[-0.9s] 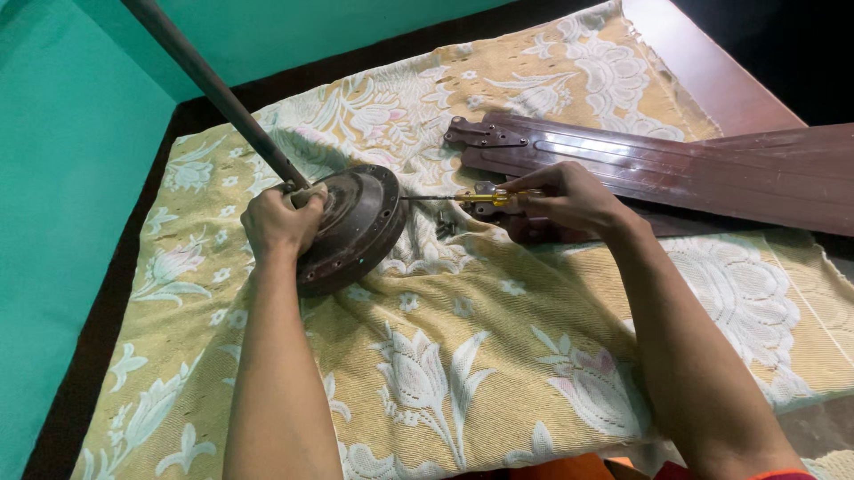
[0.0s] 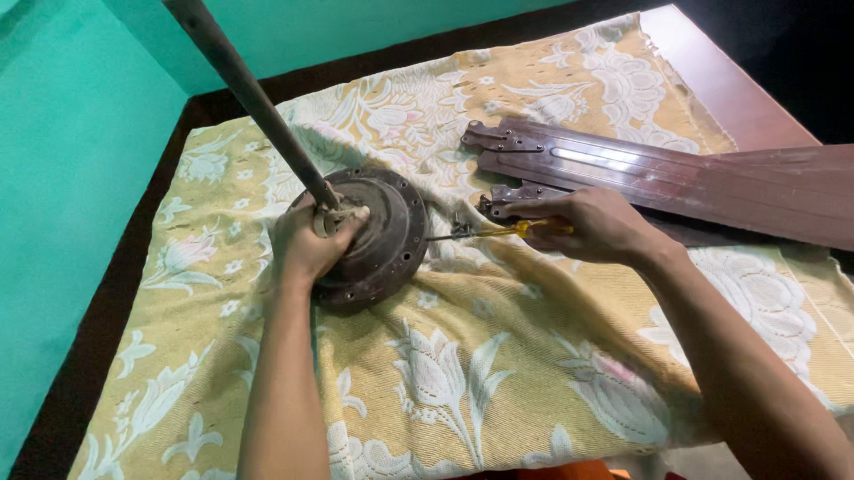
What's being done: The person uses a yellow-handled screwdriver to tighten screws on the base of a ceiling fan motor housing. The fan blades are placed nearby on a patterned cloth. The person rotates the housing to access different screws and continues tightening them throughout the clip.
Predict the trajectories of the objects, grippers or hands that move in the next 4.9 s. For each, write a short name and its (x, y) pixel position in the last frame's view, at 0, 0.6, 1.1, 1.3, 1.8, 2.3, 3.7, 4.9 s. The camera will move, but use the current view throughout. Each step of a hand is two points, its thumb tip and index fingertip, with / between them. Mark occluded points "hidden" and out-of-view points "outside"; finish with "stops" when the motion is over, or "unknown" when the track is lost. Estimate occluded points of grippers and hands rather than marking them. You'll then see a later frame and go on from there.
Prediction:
dark brown fan motor housing with downrod: (355, 233) (343, 230) (337, 229) (338, 228) (341, 220) (339, 221) (335, 215) (304, 204)
yellow-handled screwdriver: (508, 231) (496, 237) (494, 251) (486, 254) (489, 274) (471, 302) (503, 245) (503, 245)
left hand: (361, 212)/(335, 199) (346, 191)/(328, 188) (334, 191)/(332, 192) (327, 185)/(326, 187) (328, 165)/(314, 180) (333, 167)/(317, 175) (300, 158)/(296, 120) (181, 123)/(172, 71)
right hand: (531, 240)/(513, 213) (516, 253)/(503, 229) (517, 266)/(507, 235) (494, 265)/(486, 241) (503, 289)/(494, 260) (487, 315)/(469, 282) (311, 173)/(311, 169) (285, 100)/(299, 135)

